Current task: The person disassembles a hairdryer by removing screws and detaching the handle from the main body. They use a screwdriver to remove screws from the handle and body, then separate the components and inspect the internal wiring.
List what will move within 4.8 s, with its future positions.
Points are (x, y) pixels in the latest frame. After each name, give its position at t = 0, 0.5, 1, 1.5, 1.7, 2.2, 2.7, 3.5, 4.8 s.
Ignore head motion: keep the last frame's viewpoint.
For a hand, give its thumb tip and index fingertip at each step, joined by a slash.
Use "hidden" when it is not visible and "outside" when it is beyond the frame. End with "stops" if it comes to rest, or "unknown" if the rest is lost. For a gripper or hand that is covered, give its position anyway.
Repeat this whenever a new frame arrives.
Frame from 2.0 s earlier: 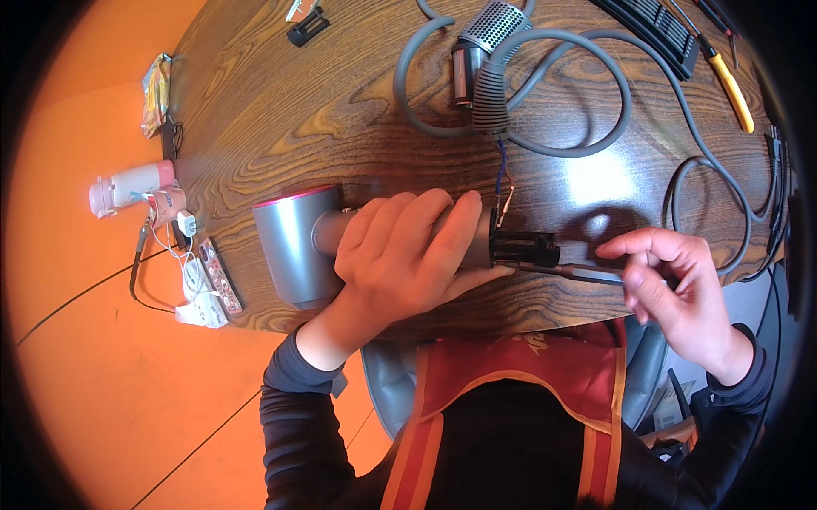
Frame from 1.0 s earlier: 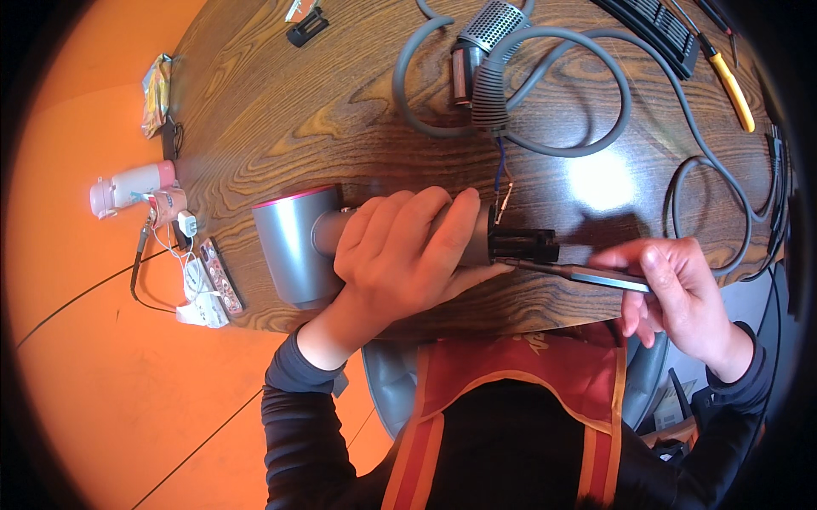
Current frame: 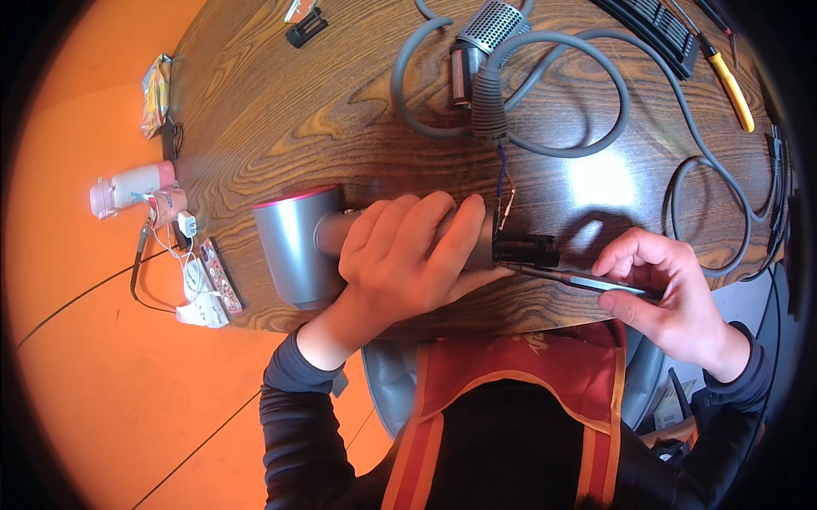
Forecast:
gray and pink hairdryer: (328, 236) (328, 236) (330, 231) (338, 211) (337, 211) (334, 211) (333, 210) (333, 211) (303, 203)
gray precision screwdriver: (591, 283) (588, 273) (589, 267) (522, 349) (522, 345) (518, 337) (518, 333) (520, 333) (570, 254)
left hand: (485, 252)/(471, 197) (485, 252)/(469, 199) (484, 236)/(464, 183) (486, 217)/(469, 166) (484, 217)/(471, 164) (479, 215)/(469, 166) (477, 217)/(471, 167) (481, 215)/(470, 165) (485, 200)/(429, 140)
right hand: (603, 277)/(593, 267) (603, 295)/(603, 271) (595, 288)/(599, 290) (554, 303)/(570, 306) (553, 301)/(571, 302) (559, 287)/(572, 295) (556, 287)/(567, 289) (560, 284)/(571, 290) (534, 184)/(531, 159)

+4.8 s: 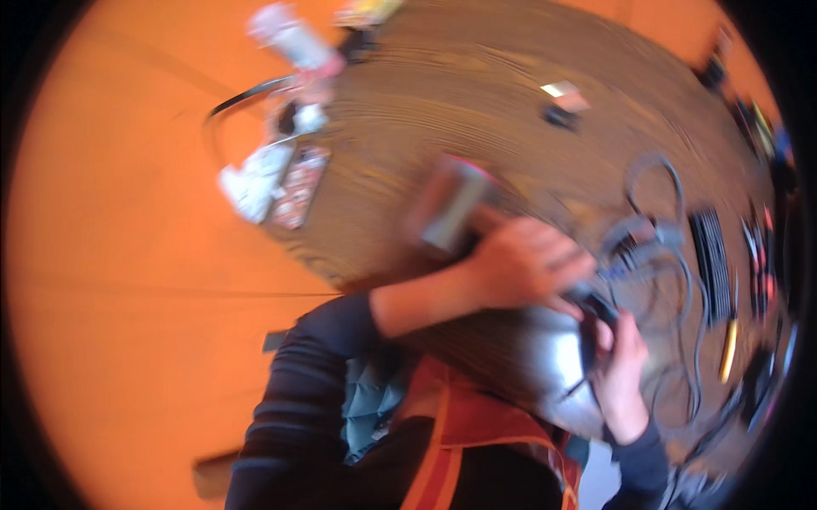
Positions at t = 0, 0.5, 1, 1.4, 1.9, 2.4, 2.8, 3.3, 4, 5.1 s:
gray and pink hairdryer: (480, 219) (511, 229) (500, 236) (500, 236) (500, 236) (500, 236) (500, 236) (500, 236) (500, 236) (550, 167)
gray precision screwdriver: (583, 380) (626, 378) (667, 374) (673, 384) (654, 420) (659, 405) (653, 400) (640, 395) (579, 328) (656, 376)
left hand: (574, 314)/(581, 259) (579, 317)/(604, 270) (633, 343)/(640, 331) (634, 334)/(643, 319) (254, 217)/(253, 215) (256, 192)/(256, 182) (547, 98)/(550, 91) unknown
right hand: (595, 325)/(603, 310) (638, 328)/(635, 329) (639, 345)/(629, 344) (659, 346)/(650, 329) (640, 365)/(628, 349) (648, 360)/(630, 350) (635, 349)/(623, 342) (629, 339)/(622, 330) (593, 307)/(603, 293) (650, 299)/(655, 275)

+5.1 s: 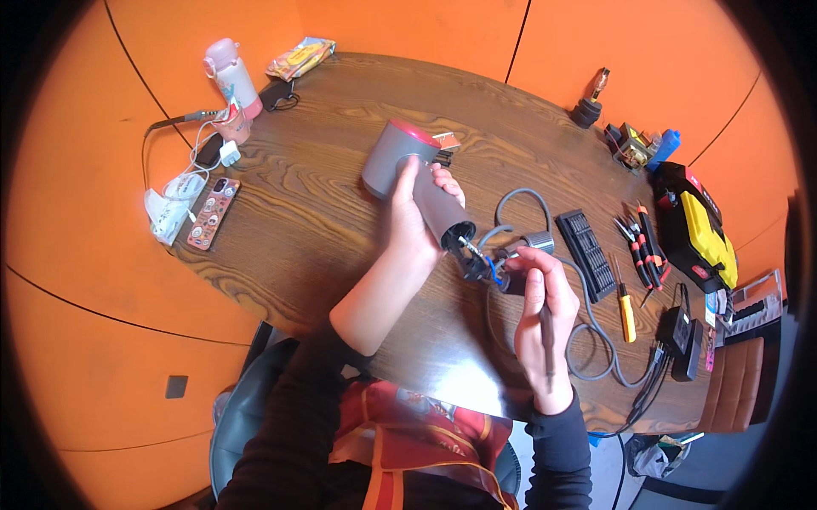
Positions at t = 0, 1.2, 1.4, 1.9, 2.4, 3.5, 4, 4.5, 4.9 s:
gray and pink hairdryer: (423, 182) (380, 179) (372, 179) (419, 167) (506, 231) (559, 286) (560, 287) (528, 224) (410, 195)
gray precision screwdriver: (546, 331) (582, 294) (582, 307) (581, 303) (603, 229) hidden hidden (531, 255) (531, 255)
left hand: (407, 152)/(435, 165) (354, 157)/(383, 167) (345, 158)/(374, 165) (408, 159)/(436, 168) (483, 241)/(510, 247) (538, 348)/(545, 295) (536, 341)/(543, 290) (493, 243)/(516, 254) (375, 206)/(417, 213)
right hand: (520, 271)/(520, 252) (571, 273)/(543, 274) (576, 279)/(543, 285) (558, 267)/(544, 243) (599, 251)/(592, 260) (623, 273)/(600, 229) (624, 270)/(606, 230) (640, 258)/(626, 225) (659, 290)/(661, 280)

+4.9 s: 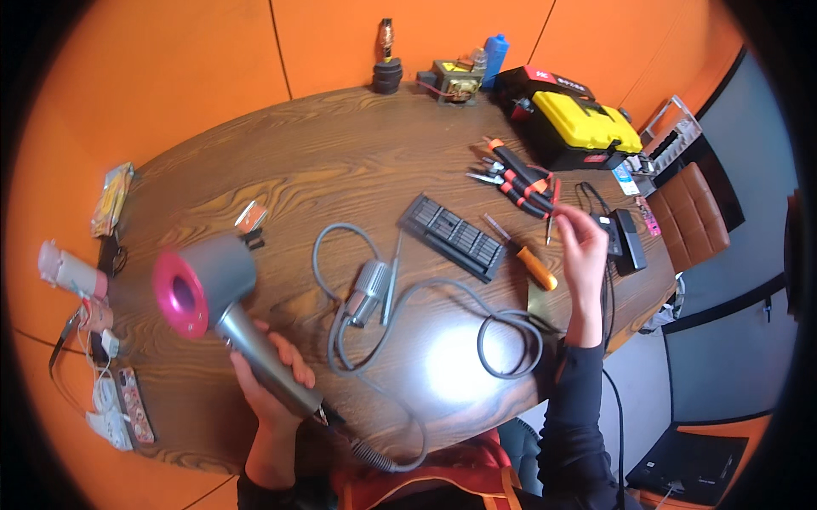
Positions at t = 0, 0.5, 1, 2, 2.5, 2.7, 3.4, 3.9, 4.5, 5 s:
gray and pink hairdryer: (235, 325) (242, 336) (245, 328) (244, 344) (242, 352) (242, 352) (231, 338) (230, 339) (236, 340) (261, 296)
yellow and black toolbox: (577, 130) (577, 130) (577, 130) (594, 141) stops
black and red cardboard parts box: (539, 88) (539, 88) (539, 88) (539, 88) (536, 99) (536, 100) (522, 116) (525, 123) (524, 110) (518, 107)
left hand: (219, 350)/(259, 323) (235, 359)/(259, 329) (238, 343)/(262, 325) (236, 354)/(256, 334) (248, 358)/(267, 346) (247, 362)/(266, 345) (231, 362)/(258, 335) (228, 354)/(252, 331) (232, 353)/(249, 335) (262, 315)/(273, 298)
right hand: (558, 218)/(554, 206) (571, 232)/(567, 224) (587, 217)/(588, 214) (570, 162)/(561, 124) (528, 119)/(527, 123) (534, 126)/(533, 129) (546, 80)/(530, 56) (531, 116)/(526, 112) (538, 93)/(542, 93) (378, 239)/(365, 224)

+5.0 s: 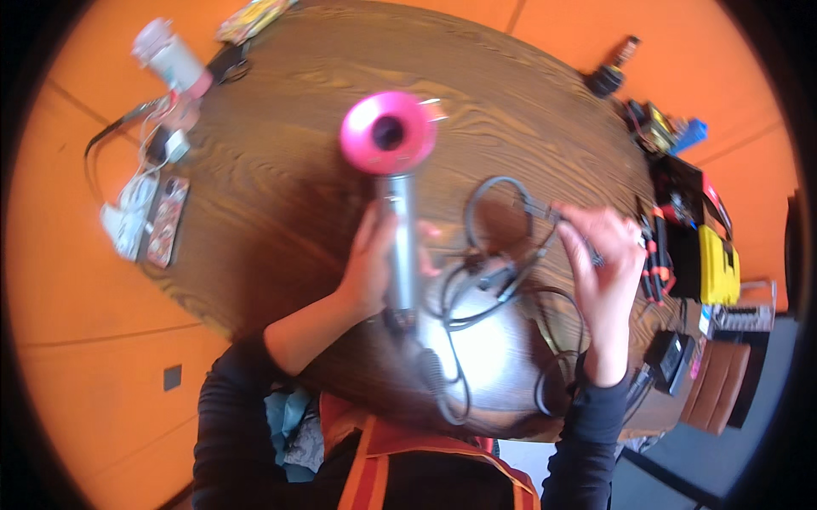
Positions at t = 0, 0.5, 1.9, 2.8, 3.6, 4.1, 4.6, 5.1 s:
gray and pink hairdryer: (397, 194) (420, 200) (441, 229) (433, 213) (422, 211) (425, 213) (418, 209) (416, 220)
black curved tweezers: (577, 233) (482, 232) (481, 245) (463, 240) (449, 241) (449, 243) (459, 233) (463, 249)
small silver button cap: hidden (427, 209) (427, 209) (427, 209) (427, 209) (440, 223) (431, 218) (430, 231)
left hand: (389, 213)/(404, 202) (421, 225)/(423, 203) (448, 278)/(430, 221) (416, 231)/(438, 225) (408, 228)/(427, 224) (412, 232)/(427, 219) (404, 227)/(422, 220) (409, 247)/(404, 210)
right hand: (562, 229)/(562, 208) (473, 239)/(478, 224) (478, 251)/(483, 250) (468, 248)/(465, 235) (451, 250)/(453, 237) (452, 251)/(451, 239) (461, 244)/(459, 230) (431, 245)/(447, 224)

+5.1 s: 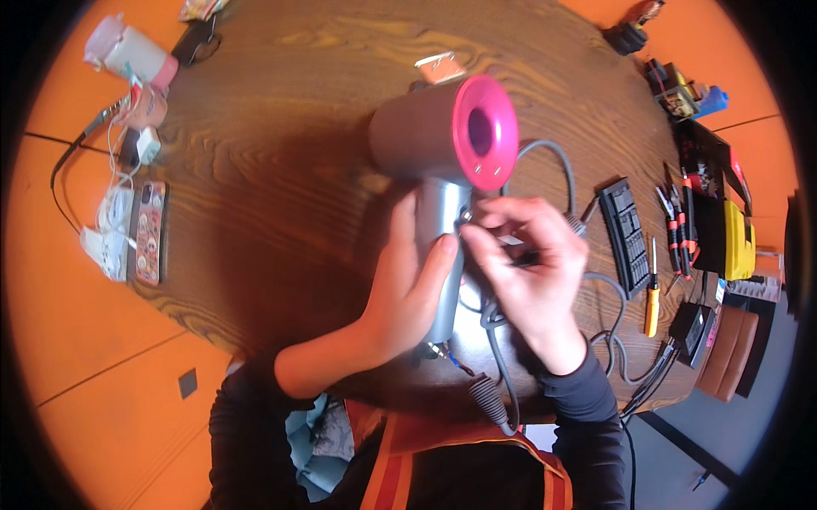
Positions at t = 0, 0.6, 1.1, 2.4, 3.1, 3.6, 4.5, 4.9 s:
gray and pink hairdryer: (444, 200) (405, 178) (424, 189) (434, 214) (433, 232) (452, 210) (460, 199) (458, 198)
black curved tweezers: (508, 237) (564, 112) (634, 235) (501, 258) (483, 272) (526, 245) (502, 264) (493, 259)
small silver button cap: (467, 217) (509, 153) (535, 111) hidden hidden hidden hidden hidden
left hand: (439, 234)/(427, 187) (411, 212)/(401, 169) (426, 222)/(422, 181) (449, 254)/(427, 185) (439, 266)/(420, 185) (434, 247)/(452, 196) (443, 236)/(461, 218) (448, 234)/(450, 220)
right hand: (469, 233)/(487, 207) (541, 99)/(546, 100) (648, 203)/(630, 168) (504, 258)/(506, 257) (501, 275)/(497, 275) (521, 258)/(528, 248) (513, 270)/(508, 253) (509, 265)/(503, 251)

